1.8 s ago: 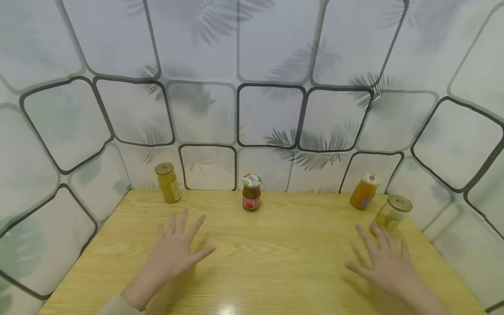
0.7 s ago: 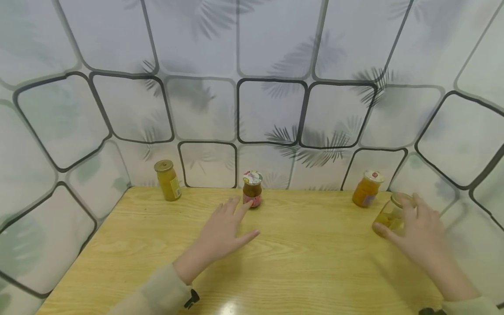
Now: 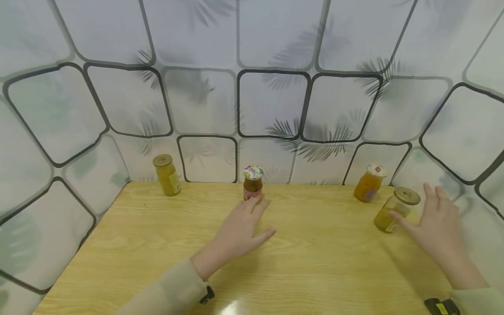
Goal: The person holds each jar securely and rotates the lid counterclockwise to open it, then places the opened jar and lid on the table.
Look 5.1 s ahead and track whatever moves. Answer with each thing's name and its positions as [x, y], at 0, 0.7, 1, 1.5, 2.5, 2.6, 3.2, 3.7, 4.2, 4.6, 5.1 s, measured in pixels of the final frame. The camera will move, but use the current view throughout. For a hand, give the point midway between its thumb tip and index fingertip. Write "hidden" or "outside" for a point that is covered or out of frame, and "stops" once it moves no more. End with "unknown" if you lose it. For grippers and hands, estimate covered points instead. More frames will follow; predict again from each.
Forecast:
clear glass jar of yellow fruit: [394, 213] [394, 213] [394, 213] [394, 213] [395, 212] [396, 211] [395, 211] [392, 211] [380, 208] [365, 207] [343, 215]
gold metal jar lid: [407, 196] [407, 196] [407, 196] [407, 196] [407, 196] [407, 195] [407, 195] [404, 196] [391, 190] [372, 189] [348, 197]
left hand: [272, 213] [275, 212] [280, 213] [285, 217] [288, 222] [289, 222] [292, 224] unknown
right hand: [408, 195] [414, 198] [413, 201] [404, 208] [390, 213] [391, 212] [388, 215] [386, 215] [374, 213] [357, 213] [335, 220]

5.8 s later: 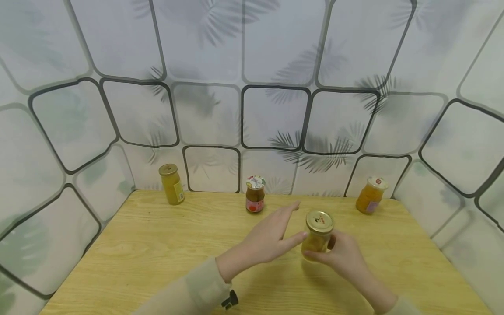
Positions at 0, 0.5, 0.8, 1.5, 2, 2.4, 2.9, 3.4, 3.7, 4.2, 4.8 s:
clear glass jar of yellow fruit: [317, 240] [308, 249] [307, 251] [299, 255] [298, 254] [298, 255] [297, 257] [293, 260] [292, 259] [295, 257] [297, 253]
gold metal jar lid: [320, 221] [313, 228] [311, 229] [304, 232] [305, 232] [306, 233] [306, 231] [301, 233] [301, 232] [302, 227] [303, 225]
left hand: [303, 215] [306, 220] [309, 222] [314, 233] [314, 237] [315, 239] [316, 234] [317, 242] [317, 242] [316, 230] [311, 223]
right hand: [308, 244] [300, 250] [298, 250] [291, 255] [291, 254] [291, 256] [291, 255] [289, 251] [289, 250] [290, 258] [291, 252]

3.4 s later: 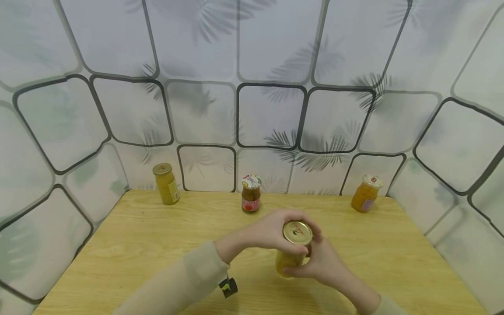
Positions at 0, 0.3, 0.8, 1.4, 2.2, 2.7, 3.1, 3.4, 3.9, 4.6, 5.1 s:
clear glass jar of yellow fruit: [290, 260] [288, 259] [291, 257] [294, 252] [294, 250] [298, 244] [298, 241] [295, 238] [289, 233] [280, 230] [260, 228]
gold metal jar lid: [298, 233] [297, 232] [298, 227] [299, 225] [298, 224] [282, 213] [260, 215] [244, 221] [225, 238] [210, 256] [207, 261]
left hand: [313, 242] [313, 241] [312, 230] [307, 223] [305, 224] [288, 213] [266, 214] [250, 222] [231, 238] [215, 257] [211, 262]
right hand: [286, 251] [285, 249] [286, 257] [287, 252] [287, 251] [288, 250] [289, 248] [287, 246] [281, 241] [272, 241] [253, 240]

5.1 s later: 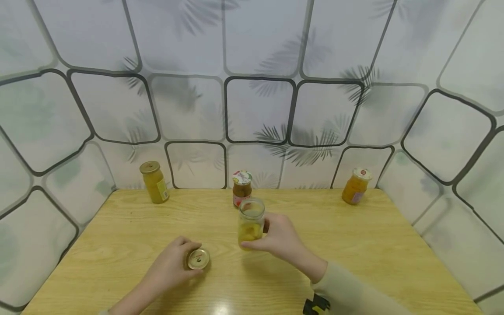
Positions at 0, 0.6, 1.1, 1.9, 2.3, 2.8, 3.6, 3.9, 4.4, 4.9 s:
clear glass jar of yellow fruit: [251, 224] [231, 221] [216, 225] [204, 227] [203, 225] [199, 225] stops
left hand: [203, 260] [200, 269] stops
right hand: [245, 236] [225, 234] [211, 237] [202, 237] [200, 236] [196, 236] stops

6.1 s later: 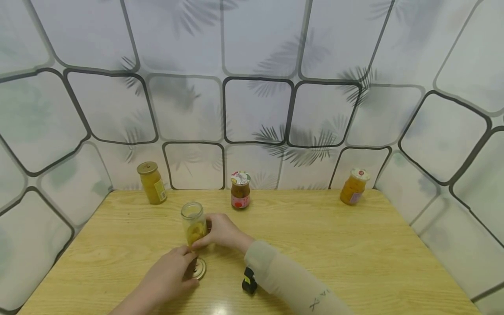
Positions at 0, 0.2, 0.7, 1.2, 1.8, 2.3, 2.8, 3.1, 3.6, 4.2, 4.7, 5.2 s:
right hand: [193, 236] [193, 236] [193, 235] [194, 230] [229, 204] [259, 188] [293, 173] [320, 166] [351, 167] [365, 184] [357, 189] [353, 189]

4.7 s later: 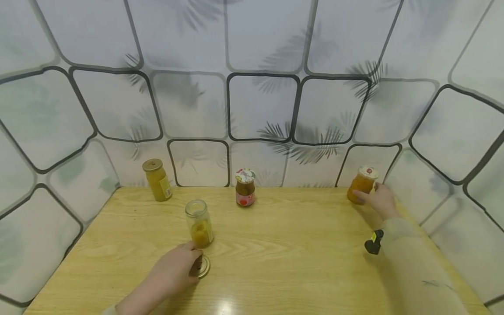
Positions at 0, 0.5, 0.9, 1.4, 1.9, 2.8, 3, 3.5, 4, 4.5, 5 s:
orange jam jar with white lid: [361, 186] [361, 185] [360, 185] [360, 184] [359, 184] [357, 165] [354, 166] [344, 172] [332, 181] [318, 188] [298, 198]
right hand: [364, 187] [361, 187] [358, 185] [358, 187] [357, 187] [352, 165] [349, 165] [335, 172] [323, 180] [307, 189] [291, 202]

